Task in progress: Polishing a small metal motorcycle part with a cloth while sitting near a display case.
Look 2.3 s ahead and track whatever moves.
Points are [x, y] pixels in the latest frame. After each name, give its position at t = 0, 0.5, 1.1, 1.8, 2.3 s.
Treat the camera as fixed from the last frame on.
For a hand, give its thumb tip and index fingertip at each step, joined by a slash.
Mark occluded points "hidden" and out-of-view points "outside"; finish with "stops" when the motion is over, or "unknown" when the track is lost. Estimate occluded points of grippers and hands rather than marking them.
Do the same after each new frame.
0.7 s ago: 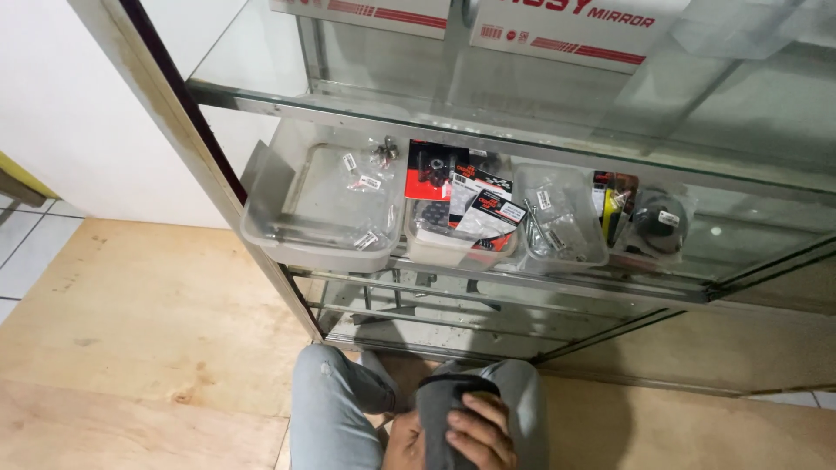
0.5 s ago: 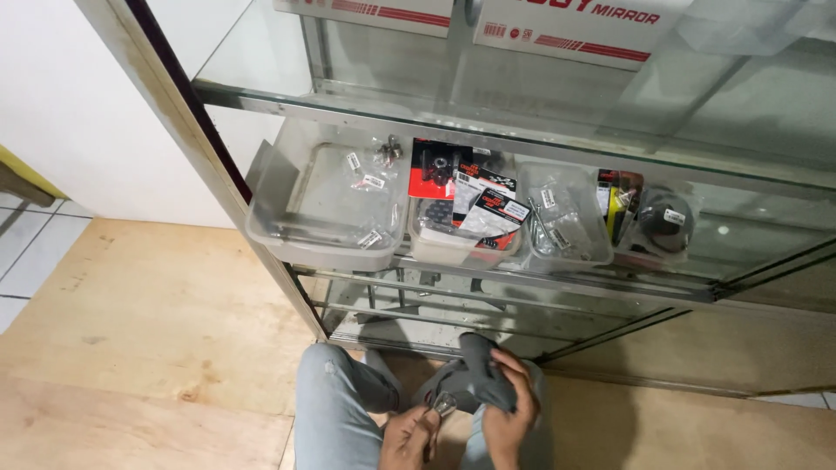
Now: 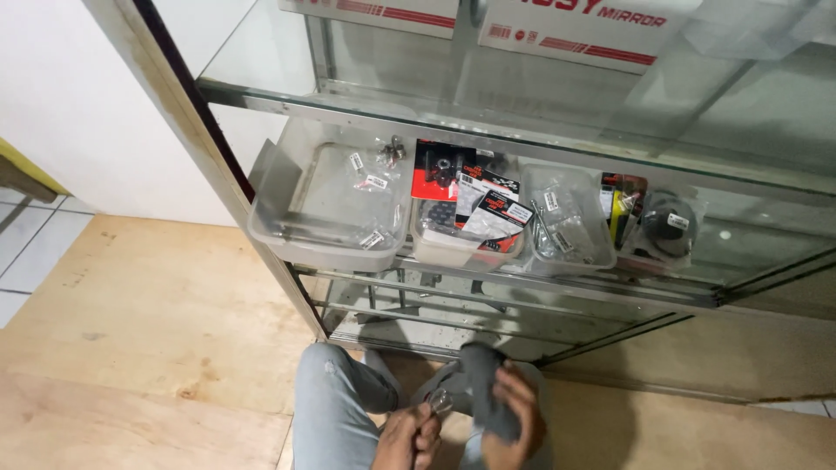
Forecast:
dark gray cloth: [481, 386] [456, 411] [453, 405] [439, 416] [467, 401]
left hand: [424, 406]/[420, 433] [424, 408]/[424, 429] [418, 417]/[424, 420] [431, 404]/[438, 418] [439, 429]/[436, 417]
right hand: [494, 403]/[503, 382] [491, 408]/[489, 399] [458, 430]/[460, 418] [464, 422]/[465, 402] [469, 418]/[469, 405]

